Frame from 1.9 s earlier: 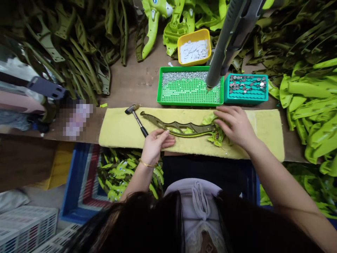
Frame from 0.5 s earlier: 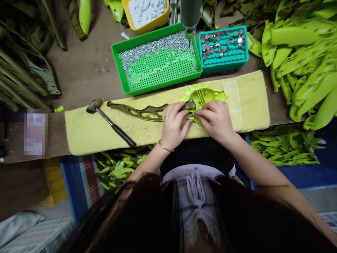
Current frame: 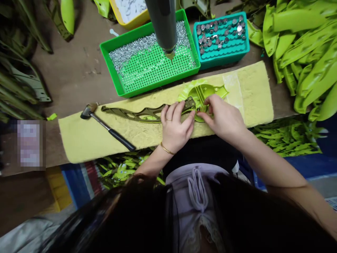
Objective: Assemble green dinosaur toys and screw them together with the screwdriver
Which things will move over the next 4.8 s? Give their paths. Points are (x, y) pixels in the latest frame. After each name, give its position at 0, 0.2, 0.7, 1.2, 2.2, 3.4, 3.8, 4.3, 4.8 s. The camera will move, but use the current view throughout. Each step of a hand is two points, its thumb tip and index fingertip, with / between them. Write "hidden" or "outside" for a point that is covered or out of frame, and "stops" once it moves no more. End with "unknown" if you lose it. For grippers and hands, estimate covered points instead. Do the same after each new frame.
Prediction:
olive curved lattice limb: (146, 113) (146, 114) (146, 114) (144, 114) (144, 116) (141, 109) (141, 109) (138, 113) (134, 114)
green dinosaur head shell with blue eye: hidden hidden hidden hidden hidden (171, 136) (196, 98) stops
left hand: (193, 122)/(195, 113) (197, 122)/(196, 114) (195, 112)/(195, 115) (200, 106)/(195, 112) (196, 115)/(195, 116) (131, 155)/(136, 140) (140, 132)/(130, 126) (149, 128)/(145, 125) (148, 128)/(144, 125)
right hand: (198, 113)/(203, 108) (207, 117)/(207, 115) (205, 119)/(202, 117) (206, 119)/(204, 118) (202, 118)/(201, 119) (189, 147)/(181, 127) (210, 112)/(205, 82) (208, 112)/(204, 86) (209, 111)/(203, 85)

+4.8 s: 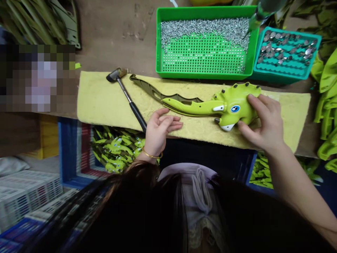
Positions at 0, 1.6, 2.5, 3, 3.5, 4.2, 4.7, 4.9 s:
olive curved lattice limb: (166, 98) (149, 84) (150, 85) (159, 91) (160, 101) (182, 108) (173, 107) (172, 104)
green dinosaur head shell with blue eye: (232, 108) (225, 104) (289, 98) (231, 100) (234, 101) (254, 132) (253, 122) (252, 119)
left hand: (174, 116)/(168, 112) (181, 115)/(190, 100) (201, 106)/(225, 92) (204, 106)/(219, 90) (234, 110)/(242, 79) (255, 141)/(256, 121) (252, 135)/(257, 113) (253, 134)/(257, 110)
right hand: (238, 122)/(248, 96) (268, 97)/(258, 118) (228, 112)/(221, 93) unknown

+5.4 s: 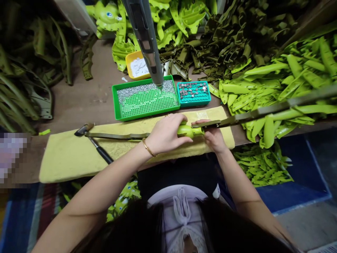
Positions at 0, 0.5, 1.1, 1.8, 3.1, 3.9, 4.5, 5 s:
olive curved lattice limb: (126, 136) (111, 135) (111, 131) (97, 145) (132, 132) (133, 133) (136, 138) (135, 140)
green dinosaur head shell with blue eye: (186, 131) (179, 127) (179, 126) (169, 130) (168, 116) (166, 122) (165, 129) (166, 131)
olive curved lattice limb with handle: (261, 112) (251, 87) (246, 91) (230, 77) (232, 79) (227, 97) (223, 110) (219, 114)
short olive handle cover: hidden hidden (237, 54) (195, 116) (198, 114) (200, 117) hidden hidden
slim green limb cover: hidden hidden hidden hidden (268, 129) (275, 116) (221, 116) (217, 117)
left hand: (192, 141)/(185, 123) (181, 133)/(181, 123) (180, 132)/(182, 122) (184, 128)/(183, 117) (206, 116)/(199, 112) (207, 122)/(203, 116) (206, 129)/(211, 110) (203, 132)/(207, 114)
right hand: (204, 131)/(198, 123) (200, 111)/(196, 106) (233, 66)/(236, 58) (190, 122)/(202, 107) (272, 129)/(285, 127) (267, 122)/(264, 116) (226, 115)/(221, 107) (204, 125)/(205, 123)

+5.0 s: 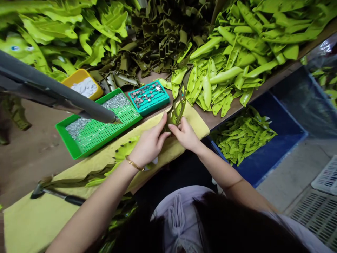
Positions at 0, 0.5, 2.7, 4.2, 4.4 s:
olive curved lattice limb: (84, 181) (99, 176) (67, 185) (74, 172) (64, 177)
green dinosaur head shell with blue eye: (126, 151) (130, 152) (116, 161) (138, 164) (130, 163)
left hand: (169, 134)/(166, 113) (169, 135)/(164, 115) (165, 137)/(166, 138) (189, 120)/(172, 120) (177, 126)/(166, 128)
right hand: (167, 126)/(170, 123) (169, 125)/(171, 123) (165, 144)/(159, 134) (177, 117)/(184, 125) (175, 113)/(181, 124)

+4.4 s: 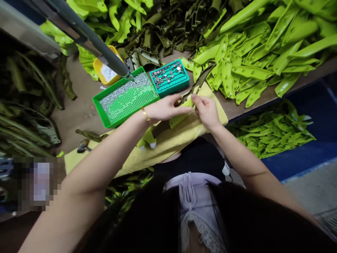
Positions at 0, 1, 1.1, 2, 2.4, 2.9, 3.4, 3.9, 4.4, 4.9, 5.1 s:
olive curved lattice limb: (97, 136) (71, 147) (64, 144) (68, 144) (63, 145) (62, 143) (59, 142) (58, 142) (63, 144) stops
green dinosaur head shell with blue eye: (146, 137) (119, 141) (116, 139) (118, 138) (116, 139) stops
olive curved lattice limb with handle: (195, 86) (161, 117) (157, 117) (154, 118) (156, 116) (160, 110) (158, 113) (150, 116) (152, 117) (148, 125) (147, 125)
short olive handle cover: (162, 127) hidden hidden (148, 127) hidden hidden hidden (144, 128) stops
slim green limb cover: (181, 115) (164, 122) (159, 121) (157, 123) (159, 121) (161, 118) (160, 119) (153, 120) (155, 122) (151, 126) (151, 126)
gray electric screwdriver: (90, 39) (88, 41) (94, 43) (132, 55) (126, 38) (176, 90) (145, 53) (139, 40) (134, 53) (132, 110) (136, 120)
left hand: (194, 109)/(182, 111) (154, 134)/(158, 124) (151, 133)/(154, 122) (151, 133)/(153, 122) (153, 132)/(153, 122) (153, 130)/(153, 121) (153, 131)/(149, 124) (144, 131)/(143, 125) (145, 132)/(143, 127) stops
right hand: (194, 94)/(198, 108) (59, 71)/(72, 57) unknown

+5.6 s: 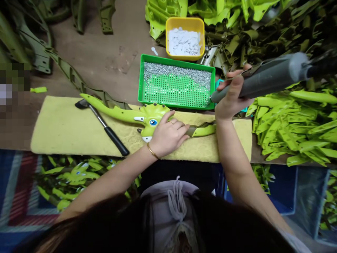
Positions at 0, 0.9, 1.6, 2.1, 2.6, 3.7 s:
green dinosaur head shell with blue eye: (152, 121) (152, 121) (153, 121) (158, 121) (159, 123) (161, 124)
olive curved lattice limb with handle: (203, 126) (193, 129) (203, 124) (184, 130) (182, 133) (192, 132)
short olive handle cover: (191, 131) (190, 131) (183, 130) (181, 132) (180, 134) (187, 133)
gray electric screwdriver: (261, 79) (256, 121) (258, 58) (245, 129) (225, 145) (234, 93)
left hand: (189, 135)/(189, 128) (188, 135)/(189, 128) (145, 135)/(137, 128) (159, 134)/(148, 129) (160, 135)/(149, 131) (161, 136)/(151, 132)
right hand: (239, 75)/(244, 65) (221, 129)/(225, 109) (233, 59)/(231, 61) (231, 138)/(226, 102) (196, 150)/(195, 117) (223, 94)/(214, 65)

